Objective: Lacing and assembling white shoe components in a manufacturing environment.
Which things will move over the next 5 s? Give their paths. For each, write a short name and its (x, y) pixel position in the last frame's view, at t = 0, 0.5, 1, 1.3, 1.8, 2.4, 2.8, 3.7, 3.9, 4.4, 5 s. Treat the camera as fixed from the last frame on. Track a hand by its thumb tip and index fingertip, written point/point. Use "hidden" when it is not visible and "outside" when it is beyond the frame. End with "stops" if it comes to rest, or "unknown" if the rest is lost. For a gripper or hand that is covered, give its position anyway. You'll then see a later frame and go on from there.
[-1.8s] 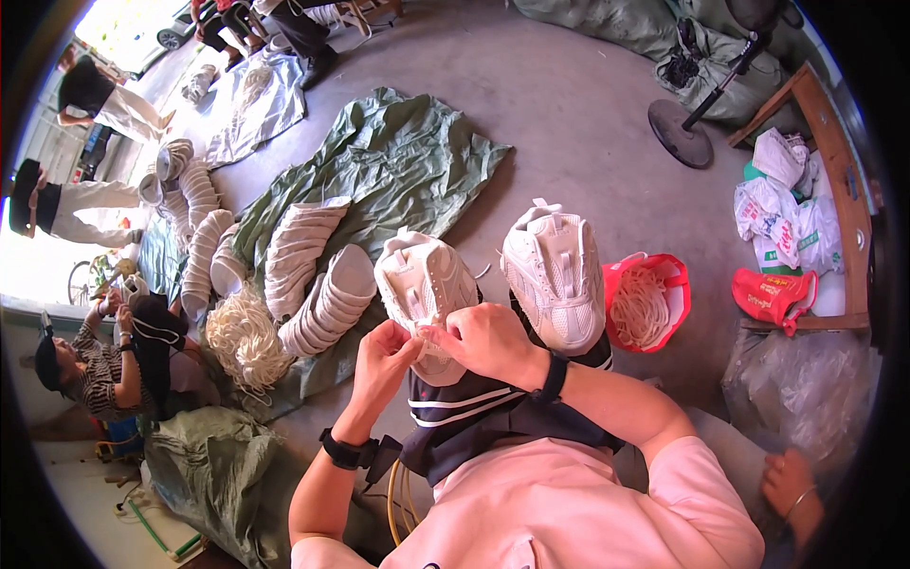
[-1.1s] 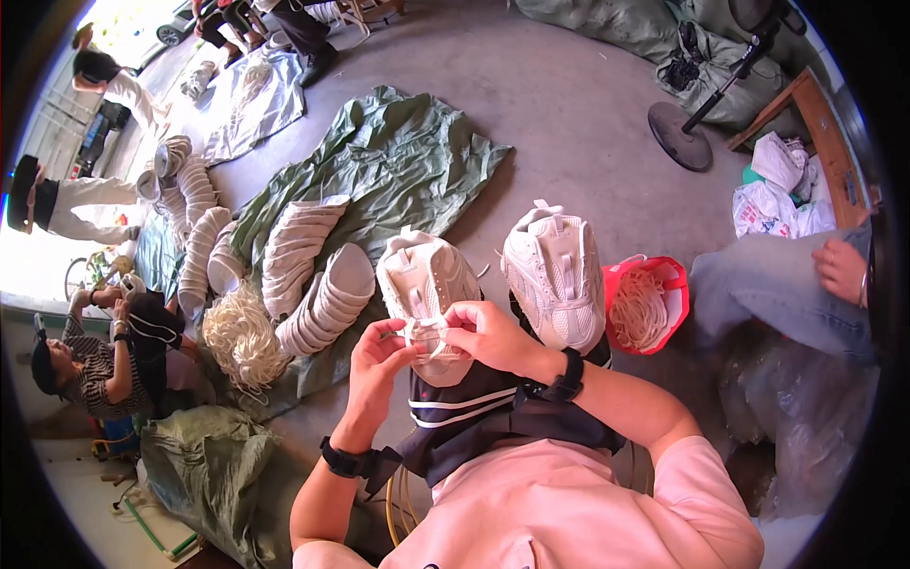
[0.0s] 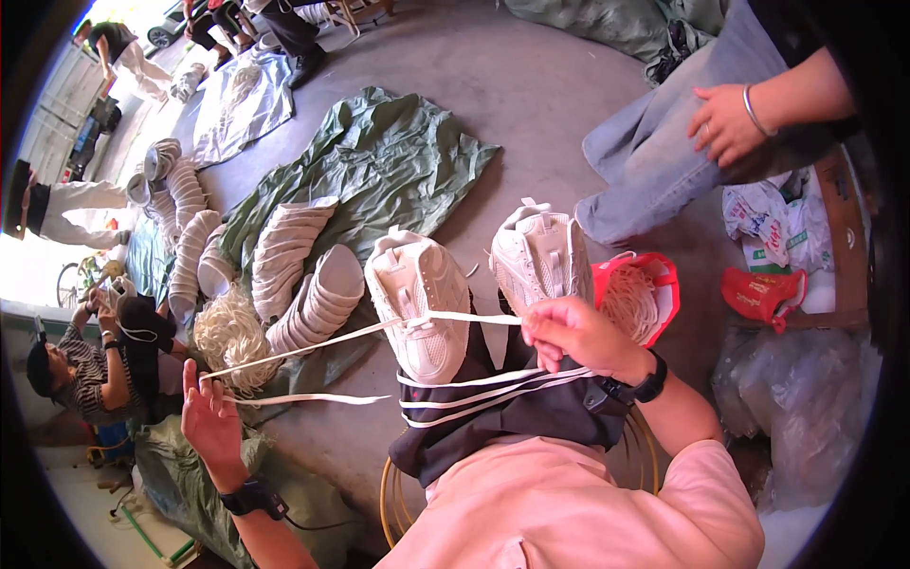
white shoe upper: (418, 303) (418, 303) (428, 296) (431, 290) (434, 285) (438, 280) (431, 280) (441, 269) stops
white flat shoelace: (418, 320) (440, 314) (522, 304) (490, 312) (459, 304) stops
white flat shoelace: (466, 404) (466, 404) (466, 404) (466, 404) (466, 404) (470, 399) (470, 395) (505, 378) (504, 374) (541, 371) (552, 346)
left hand: (195, 388)/(197, 353) (363, 360)/(347, 331) (455, 300)/(372, 273) (460, 298)/(371, 268) unknown
right hand: (532, 316)/(537, 344) (621, 288)/(604, 314) (691, 294)/(658, 320) (562, 349)/(568, 348) (544, 366)/(545, 348) (552, 382)/(541, 365) (548, 374)/(547, 364) (596, 334)/(588, 338) (608, 361)/(597, 350) (600, 351)/(598, 351) (621, 336)/(613, 337)

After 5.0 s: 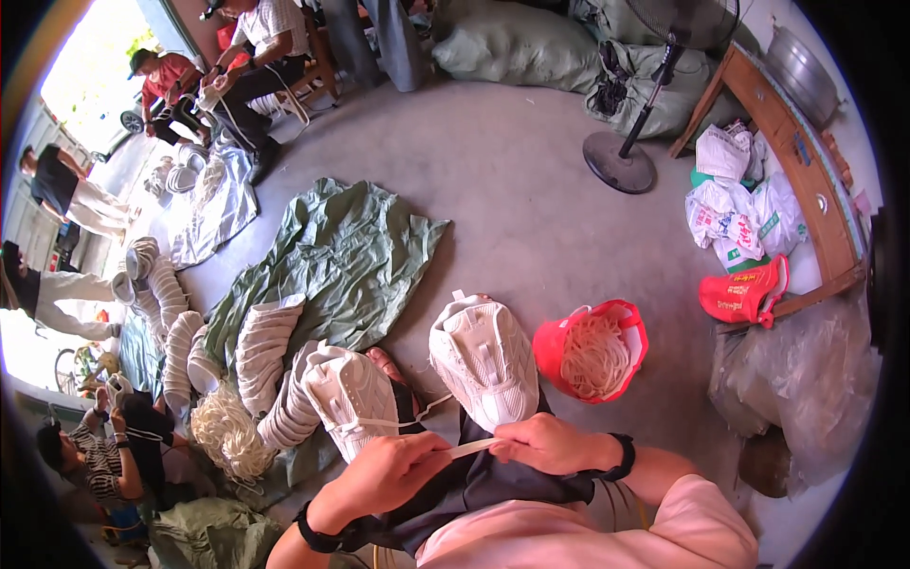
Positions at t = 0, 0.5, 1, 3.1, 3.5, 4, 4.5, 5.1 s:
white flat shoelace: (472, 447) (468, 434) (471, 421) (466, 396) (467, 397) (471, 401) (492, 388) (492, 384)
left hand: (450, 460)/(449, 451) (442, 432)/(450, 424) (452, 418)/(459, 411) (470, 402)/(469, 377) (467, 400)/(461, 372) (463, 398)/(466, 393) (471, 404)/(471, 405) (478, 403)/(484, 408)
right hand: (497, 457)/(502, 451) (500, 436)/(494, 439) (492, 421)/(489, 423) (483, 402)/(474, 407) (483, 405)/(475, 408) (489, 403)/(479, 405) (511, 377)/(504, 381) (490, 393)/(487, 381)

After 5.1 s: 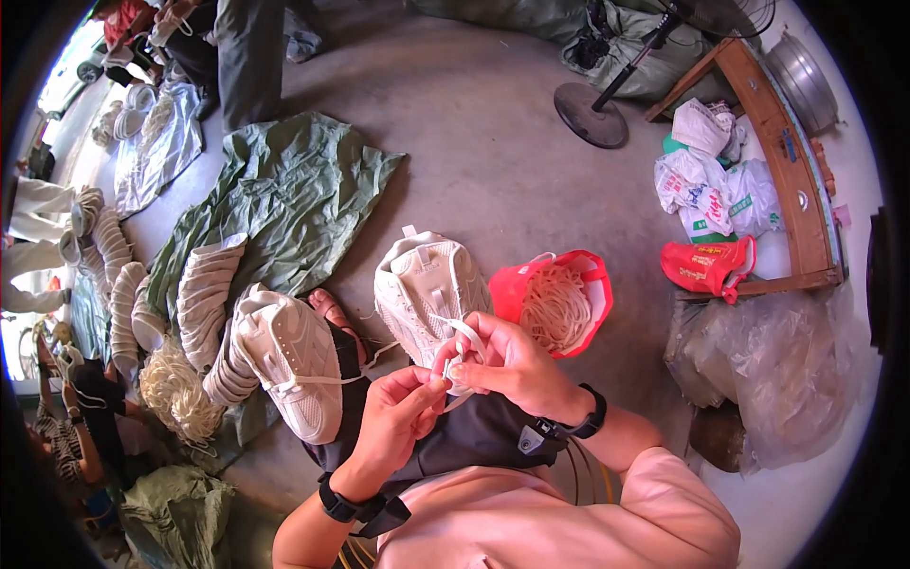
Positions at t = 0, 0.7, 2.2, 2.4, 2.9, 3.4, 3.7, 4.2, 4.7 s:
white flat shoelace: (462, 353) (466, 339) (482, 340) (486, 337) (472, 344) (471, 343) (472, 343) (489, 339) (478, 343)
right hand: (461, 367)/(455, 349) (461, 338)/(466, 332) (472, 332)/(481, 324) (476, 326)/(486, 321) (461, 356)/(476, 343) (464, 355)/(466, 341) (466, 357)/(468, 341) (486, 329)/(504, 325) (465, 356)/(490, 342)

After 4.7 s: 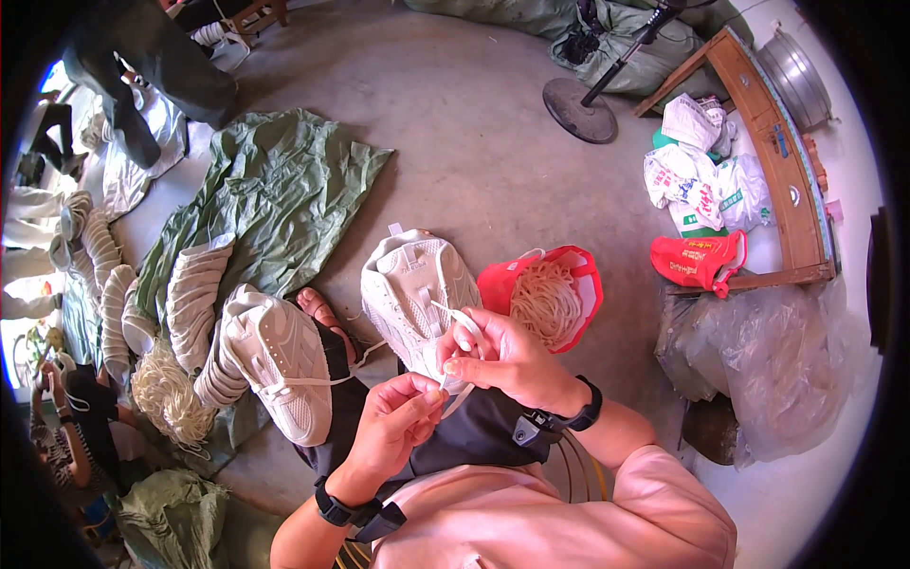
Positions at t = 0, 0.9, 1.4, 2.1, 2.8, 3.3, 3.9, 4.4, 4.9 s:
white flat shoelace: (466, 347) (453, 371) (445, 373) (441, 371) (443, 373) (442, 374) (437, 377) stops
left hand: (439, 389)/(445, 395) (418, 370)/(424, 372) (389, 356)/(398, 359) (387, 331)/(388, 327) (424, 327)/(404, 333) (429, 331)/(400, 337) (422, 341)/(399, 339) (424, 347)/(418, 338) (423, 349)/(422, 336)
right hand: (453, 362)/(478, 347) (475, 327)/(452, 331) (470, 327)/(469, 328) (460, 323)/(477, 329) (455, 326)/(469, 330) (454, 326)/(468, 328) (447, 338)/(460, 335) stops

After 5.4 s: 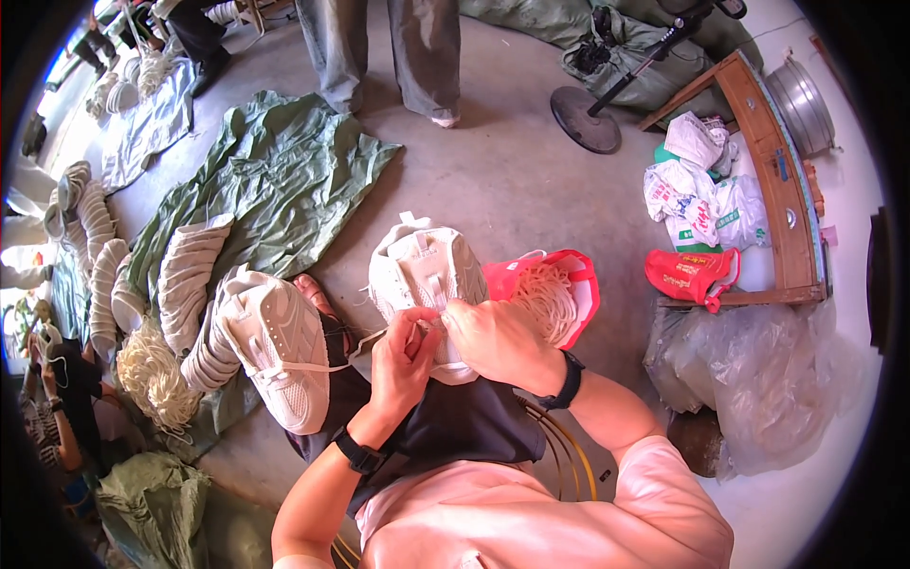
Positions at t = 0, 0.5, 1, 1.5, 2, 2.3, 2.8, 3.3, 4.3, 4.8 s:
white flat shoelace: (451, 366) (453, 364) (456, 364) (456, 363) (454, 365) (458, 364) (460, 367) (460, 368) (344, 352) (318, 371)
left hand: (441, 331)/(437, 315) (434, 327)/(432, 314) (434, 325)/(433, 317) (433, 330)/(430, 322) (425, 333)/(422, 325) (432, 329)/(424, 323) (439, 333)/(421, 335) (428, 329)/(422, 337) (187, 387)/(197, 389) (94, 428)/(96, 424)
right hand: (457, 322)/(469, 323) (469, 309)/(487, 312) (458, 309)/(482, 314) (462, 311)/(481, 312) (461, 312)/(481, 313) (464, 313)/(484, 314) (467, 316)/(487, 314) (468, 317)/(482, 315) (484, 316)/(492, 314) (492, 316)/(499, 314)

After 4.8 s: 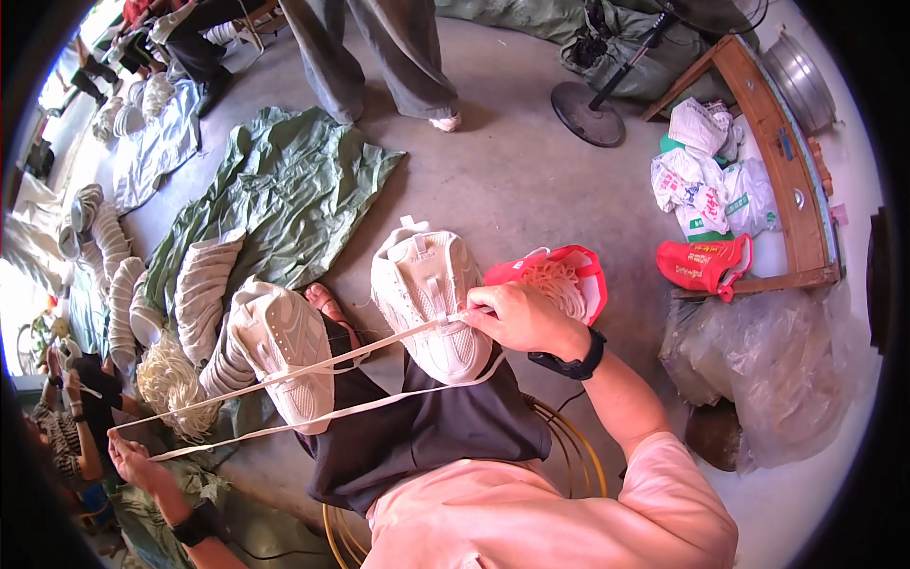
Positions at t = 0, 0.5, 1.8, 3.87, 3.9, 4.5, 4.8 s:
left hand: (113, 427)/(115, 425) (112, 437)/(117, 435) (117, 458)/(123, 454) (123, 445)/(131, 449) stops
right hand: (471, 312)/(480, 310) (489, 320)/(501, 322) (474, 323)/(477, 272) (501, 330)/(503, 335) (503, 329)/(504, 335) (507, 338)/(507, 337) (515, 357)/(513, 364)

